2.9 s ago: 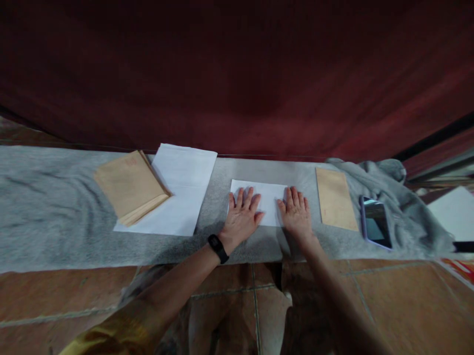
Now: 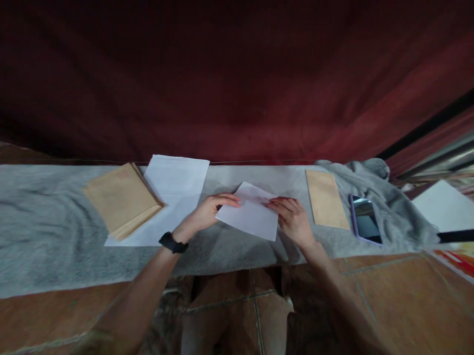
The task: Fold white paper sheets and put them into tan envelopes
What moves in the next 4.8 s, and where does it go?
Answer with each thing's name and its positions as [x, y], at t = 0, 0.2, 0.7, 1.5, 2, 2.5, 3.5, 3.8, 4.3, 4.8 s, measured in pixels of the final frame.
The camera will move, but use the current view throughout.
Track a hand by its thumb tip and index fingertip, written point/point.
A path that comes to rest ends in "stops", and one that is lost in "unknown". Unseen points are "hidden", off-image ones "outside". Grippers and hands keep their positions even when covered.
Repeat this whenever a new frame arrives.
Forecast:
folded white paper sheet: [250, 211] [250, 215] [256, 202] [256, 203] [255, 207] stops
left hand: [237, 215]/[241, 210] [231, 225]/[238, 220] [238, 205]/[238, 200] [252, 215]/[254, 200] [251, 214]/[250, 197] [249, 214]/[241, 196] [276, 250]/[277, 229] [272, 250]/[274, 236] [256, 216]/[256, 210] [257, 214]/[251, 197]
right hand: [279, 213]/[264, 207] [272, 225]/[258, 217] [268, 213]/[268, 212] [258, 211]/[259, 199] [255, 214]/[261, 199] [267, 215]/[270, 200] [269, 210]/[264, 200] [256, 217]/[251, 206] [257, 219]/[253, 204] [258, 219]/[258, 203]

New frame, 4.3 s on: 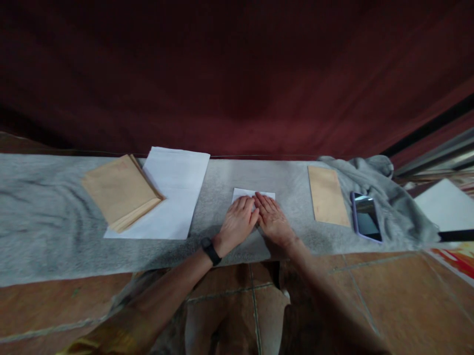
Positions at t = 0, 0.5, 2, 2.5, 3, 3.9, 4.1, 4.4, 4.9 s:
left hand: [256, 212]/[256, 205] [257, 209]/[251, 192] unknown
right hand: [257, 214]/[253, 199] [258, 215]/[258, 198] [275, 206]/[276, 192] [272, 204]/[273, 190] [262, 210]/[265, 195] [276, 203]/[276, 191] [266, 203]/[267, 190] [257, 209]/[257, 194] [260, 207]/[262, 193]

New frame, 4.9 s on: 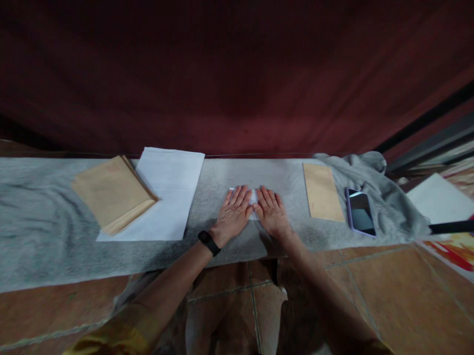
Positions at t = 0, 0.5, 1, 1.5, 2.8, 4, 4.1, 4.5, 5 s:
right hand: [256, 206]/[258, 192] [260, 204]/[263, 190] [265, 203]/[265, 190] [267, 200]/[269, 188] [264, 201]/[262, 188] [259, 207]/[258, 193] stops

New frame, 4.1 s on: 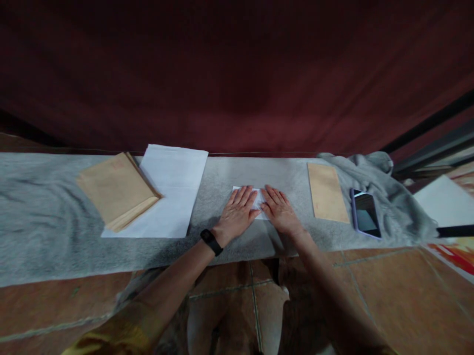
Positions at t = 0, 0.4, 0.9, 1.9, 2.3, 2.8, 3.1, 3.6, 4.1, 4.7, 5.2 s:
right hand: [263, 206]/[261, 192] [263, 206]/[261, 192] [263, 206]/[262, 193] [268, 202]/[268, 189] [272, 199]/[273, 186] [259, 209]/[258, 194] [265, 205]/[263, 192] [267, 203]/[267, 189] stops

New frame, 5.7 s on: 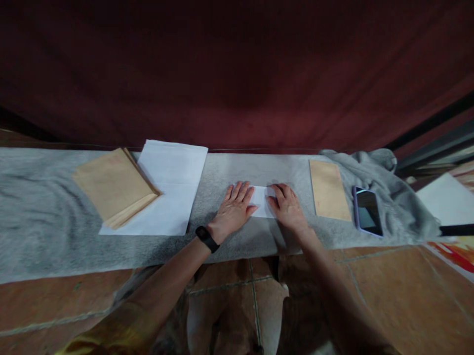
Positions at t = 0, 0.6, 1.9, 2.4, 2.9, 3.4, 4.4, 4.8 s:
folded white paper sheet: [258, 201] [258, 201] [256, 201] [256, 200] [257, 201] [256, 194] [253, 192] [252, 199]
left hand: [255, 207]/[253, 190] [255, 207]/[253, 190] [258, 210]/[256, 193] [259, 210]/[256, 193] [257, 209]/[253, 190] [245, 186]/[246, 188] [241, 200]/[239, 177] [163, 181]/[164, 175]
right hand: [270, 199]/[270, 187] [270, 199]/[270, 187] [274, 197]/[274, 189] [276, 195]/[277, 189] [272, 194]/[275, 192] [277, 190]/[277, 183] [272, 190]/[273, 190] [273, 197]/[272, 198]

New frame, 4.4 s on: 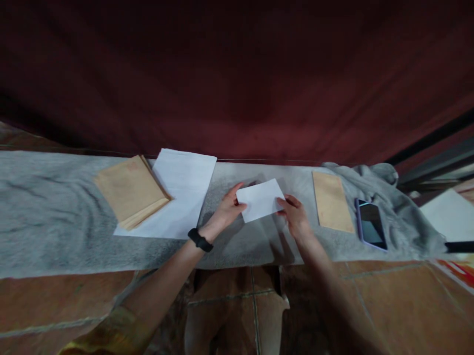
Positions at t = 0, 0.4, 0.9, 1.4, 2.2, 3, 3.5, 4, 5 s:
tan envelope: [130, 189] [130, 189] [130, 187] [139, 193] [172, 204] [227, 215] [226, 215] [226, 215] [249, 215]
left hand: [248, 207]/[246, 185] [177, 187]/[178, 181] [162, 206]/[157, 208] [174, 212]/[163, 210] [209, 201]/[206, 202] [250, 237]/[250, 192] [252, 237]/[259, 197] [253, 231]/[262, 198] [243, 235]/[254, 199]
right hand: [278, 200]/[279, 199] [278, 206]/[277, 207] [278, 206]/[277, 208] [277, 206]/[277, 208] [277, 202]/[275, 195] [261, 217]/[254, 211] [264, 212]/[263, 199] [262, 211]/[255, 209] [268, 208]/[264, 207]

